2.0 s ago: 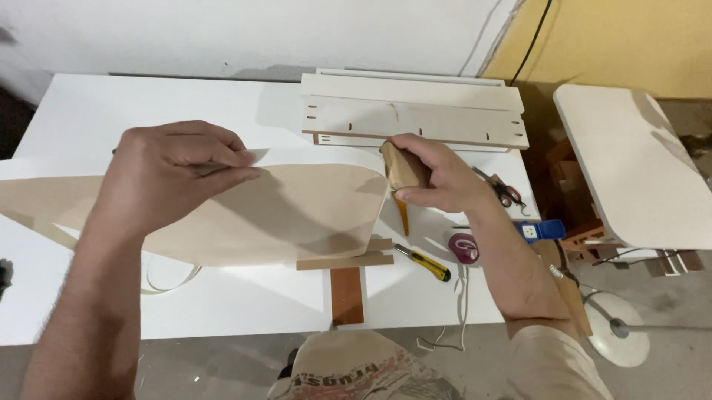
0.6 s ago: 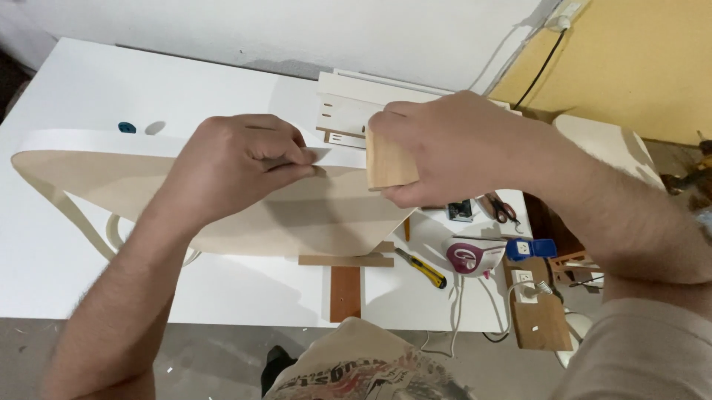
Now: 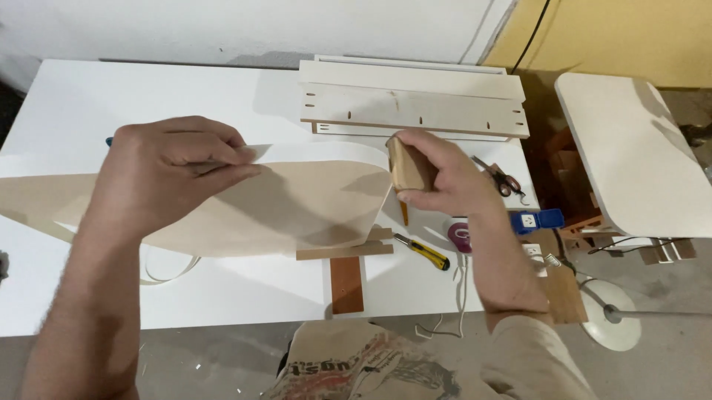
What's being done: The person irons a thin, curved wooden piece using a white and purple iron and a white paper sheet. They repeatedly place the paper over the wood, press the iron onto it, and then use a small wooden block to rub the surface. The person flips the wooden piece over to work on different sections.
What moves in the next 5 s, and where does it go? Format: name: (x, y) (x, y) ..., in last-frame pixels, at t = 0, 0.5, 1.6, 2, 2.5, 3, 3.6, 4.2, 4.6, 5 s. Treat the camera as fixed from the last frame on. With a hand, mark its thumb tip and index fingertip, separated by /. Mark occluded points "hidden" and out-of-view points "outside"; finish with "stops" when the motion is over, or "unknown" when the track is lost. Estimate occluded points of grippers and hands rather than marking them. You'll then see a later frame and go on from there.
rounded wooden board: (239, 204) (247, 200) (218, 204) (229, 200) (256, 188) (272, 195) (265, 211) (190, 217) (189, 229) (203, 227)
small wooden block: (408, 166) (404, 175) (328, 130) (397, 129) (409, 241) (405, 277) stops
white paper sheet: hidden hidden hidden hidden hidden hidden (366, 125) (272, 112) (257, 141) (247, 161)
white edge banding strip: (61, 231) (156, 275) (45, 228) (51, 225) (155, 257) (160, 258) (107, 272) (21, 271) (10, 279) (25, 272)
left hand: (252, 171)/(243, 165) (248, 167)/(240, 156) (265, 154)/(262, 152) (260, 151)/(249, 146) (251, 144)/(236, 148) (255, 154)/(242, 143) (164, 167)/(154, 158) (61, 164)/(47, 159) stops
right hand: (402, 196)/(399, 135) (391, 200)/(391, 152) (326, 162)/(352, 125) (395, 161)/(382, 113) (396, 251)/(406, 233) (386, 222)/(393, 210) (399, 152)/(397, 154) (393, 129)/(383, 145) (351, 219)/(345, 168) (294, 154)/(287, 142)

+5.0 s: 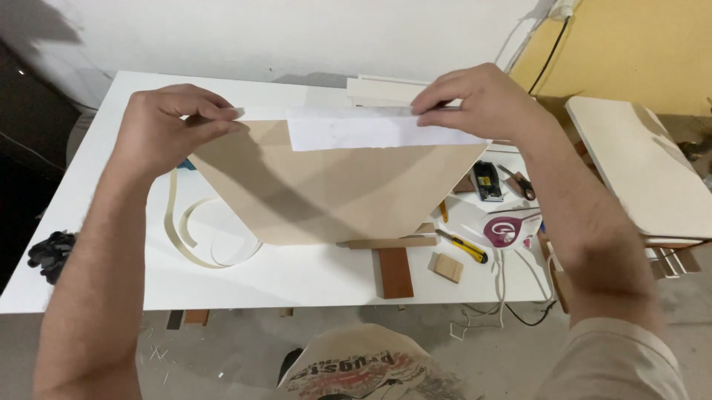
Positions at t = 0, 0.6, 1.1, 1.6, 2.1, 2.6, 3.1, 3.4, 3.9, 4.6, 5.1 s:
rounded wooden board: (334, 183) (334, 181) (335, 184) (334, 189) (340, 181) (324, 187) (323, 190) (320, 189) (330, 193) (324, 195) (320, 197)
white paper sheet: (378, 129) (374, 130) (401, 140) (342, 148) (362, 150) (410, 137) (416, 147) (401, 146) (398, 147) (397, 152) (404, 156)
white and purple iron: (508, 230) (508, 230) (508, 230) (508, 230) (527, 201) (581, 74) (510, 98) (505, 97) (494, 100) (460, 100) (435, 101)
white edge banding strip: (172, 222) (170, 227) (171, 206) (171, 206) (171, 206) (171, 206) (171, 206) (171, 206) (171, 206) (171, 206) (192, 258)
left hand: (238, 124)/(234, 118) (236, 134)/(226, 120) (409, 126)/(401, 128) (368, 135)/(353, 147) (386, 130)/(388, 124) (409, 128)/(406, 129) (402, 133)/(395, 137) (347, 136)/(343, 133) (316, 138)/(319, 133) (306, 138)/(313, 132) (279, 139)/(281, 138)
right hand: (421, 122)/(413, 114) (426, 127)/(426, 120) (431, 130)/(420, 122) (516, 261)/(551, 259) (533, 208)/(537, 200) (587, 4)/(655, 70) (487, 63)/(517, 76) (488, 68)/(522, 81) (476, 68)/(515, 82) (439, 71)/(479, 81) (409, 71)/(453, 77)

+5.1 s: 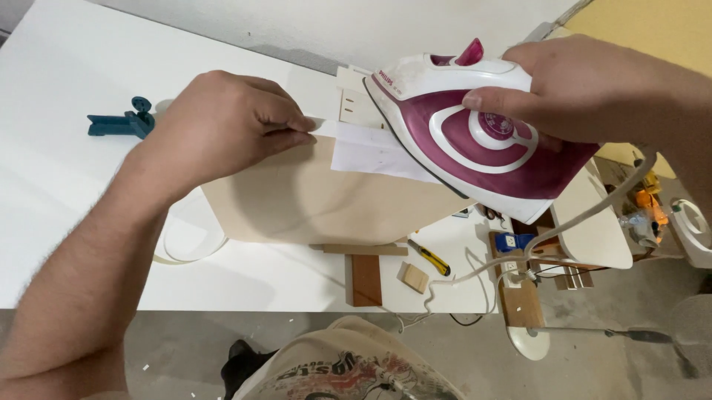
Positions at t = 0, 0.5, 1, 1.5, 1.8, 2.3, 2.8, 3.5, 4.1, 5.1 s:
rounded wooden board: (317, 198) (317, 196) (324, 197) (347, 189) (320, 188) (320, 188) (320, 188) (320, 188) (313, 186) (298, 182)
white paper sheet: (380, 153) (380, 153) (380, 153) (380, 153) (402, 156) (385, 154) (353, 147) (344, 146) (354, 144) (332, 141)
white and purple iron: (484, 131) (444, 124) (475, 132) (545, 144) (546, 145) (494, 141) (429, 121) (419, 111) (461, 126) (436, 118)
white edge banding strip: (165, 259) (120, 193) (161, 259) (182, 241) (140, 231) (140, 231) (140, 231) (140, 231) (151, 253) (85, 193)
left hand: (301, 137)/(303, 136) (311, 138)/(305, 134) (307, 137)/(303, 135) (294, 137)/(297, 125) (430, 193)/(402, 200) (385, 168)/(367, 203) (318, 154)/(300, 192) (283, 130)/(295, 110) (278, 124)/(290, 114) (250, 124)/(246, 109)
right hand: (470, 95)/(505, 109) (430, 89)/(469, 107) (464, 98)/(508, 107) (531, 110)/(564, 121) (529, 110)/(566, 124) (477, 100)/(514, 116) (407, 80)/(456, 100) (401, 73)/(450, 87) (451, 94)/(488, 110) (424, 88)/(467, 108)

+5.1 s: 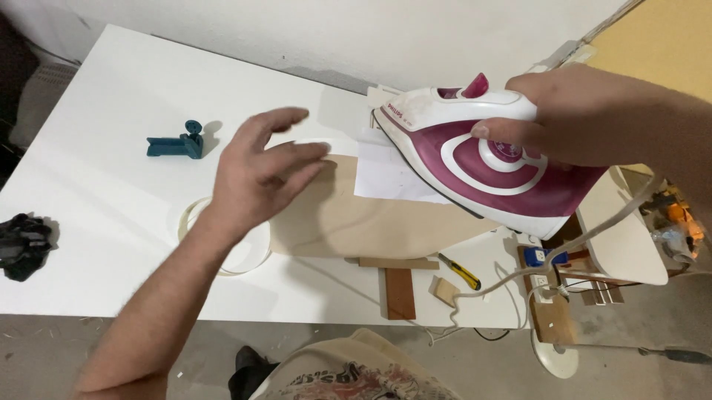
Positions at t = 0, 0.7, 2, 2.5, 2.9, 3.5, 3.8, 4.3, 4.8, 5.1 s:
rounded wooden board: (362, 209) (362, 209) (351, 211) (356, 211) (360, 215) (363, 214) (369, 216) (379, 206) stops
white paper sheet: (395, 174) (363, 171) (350, 178) (350, 178) (350, 178) (350, 178) (350, 178) (350, 178) (403, 160) (485, 214)
white and purple iron: (495, 156) (451, 145) (387, 132) (375, 129) (413, 142) (425, 146) (377, 135) (485, 152) (643, 259) (702, 298)
white edge banding strip: (185, 222) (185, 222) (153, 227) (158, 228) (168, 231) (173, 229) (169, 235) (454, 253) stops
left hand: (322, 159)/(322, 148) (320, 153)/(326, 155) (295, 167)/(293, 160) (294, 167)/(294, 163) (289, 171)/(291, 162) (288, 171)/(288, 162) (289, 169)/(289, 161) (284, 164)/(281, 162) (314, 149)/(318, 134) (406, 247)/(397, 260)
right hand: (482, 128)/(521, 144) (435, 118)/(475, 126) (369, 101)/(415, 107) (357, 97)/(399, 103) (402, 112)/(447, 117) (411, 116)/(456, 124) (358, 102)/(403, 101) (471, 123)/(504, 134) unknown

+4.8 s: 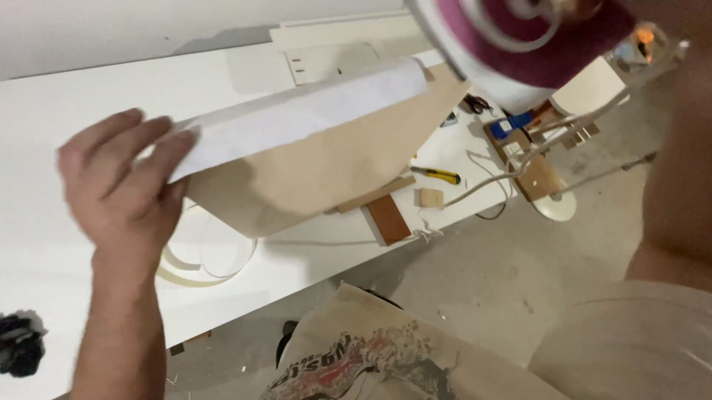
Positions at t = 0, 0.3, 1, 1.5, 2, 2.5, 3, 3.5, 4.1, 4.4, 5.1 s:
rounded wooden board: (317, 167) (317, 167) (317, 167) (317, 167) (317, 167) (317, 167) (356, 156) (312, 170) (282, 181) (292, 179) (327, 161)
small wooden block: (429, 198) (429, 198) (429, 198) (429, 198) (447, 195) (455, 179) (491, 51) (387, 83) (259, 111) (224, 120) (466, 57)
white paper sheet: (300, 114) (409, 131) (434, 162) (432, 148) (449, 143) stops
white and purple iron: (576, 104) (647, 114) (536, 149) (492, 144) (482, 145) stops
white edge banding strip: (178, 276) (178, 276) (178, 276) (178, 276) (178, 276) (178, 276) (192, 257) (196, 291) (101, 286) (109, 285) (210, 289)
left hand: (187, 152)/(184, 134) (341, 201)/(335, 219) (427, 171)/(425, 170) (426, 173)/(423, 172) (449, 199)/(448, 192) (266, 165)/(253, 156) (220, 158)/(213, 140) (224, 163)/(209, 152) (218, 160)/(202, 156) (223, 159)/(206, 159) (216, 161)/(195, 162)

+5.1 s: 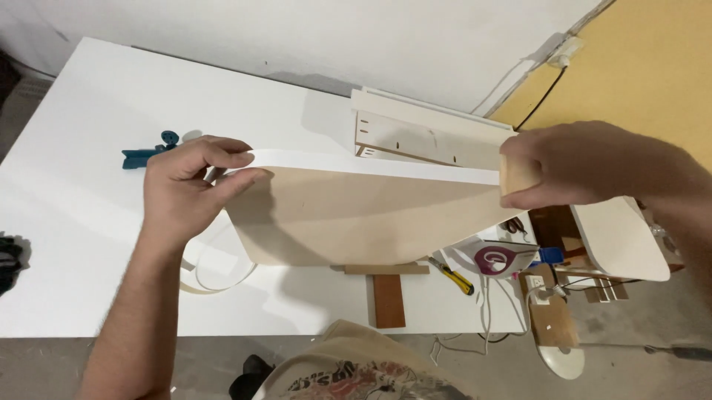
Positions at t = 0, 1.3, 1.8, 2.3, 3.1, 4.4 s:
rounded wooden board: (356, 213) (353, 215) (349, 221) (308, 209) (300, 194) (319, 186)
small wooden block: (517, 174) (183, 145) (398, 155) (589, 183) (444, 299) (446, 299)
white edge banding strip: (195, 287) (135, 250) (197, 280) (194, 245) (239, 235) (214, 261)
left hand: (261, 174)/(243, 168) (243, 179)/(238, 172) (235, 186)/(222, 175) (180, 178)/(167, 188) (154, 153)/(134, 151) (209, 196)/(203, 183)
right hand: (508, 207)/(544, 177) (250, 179)/(286, 141) (409, 188)/(444, 156) (538, 204)/(550, 176) (434, 301)/(441, 288) (444, 222)/(456, 206)

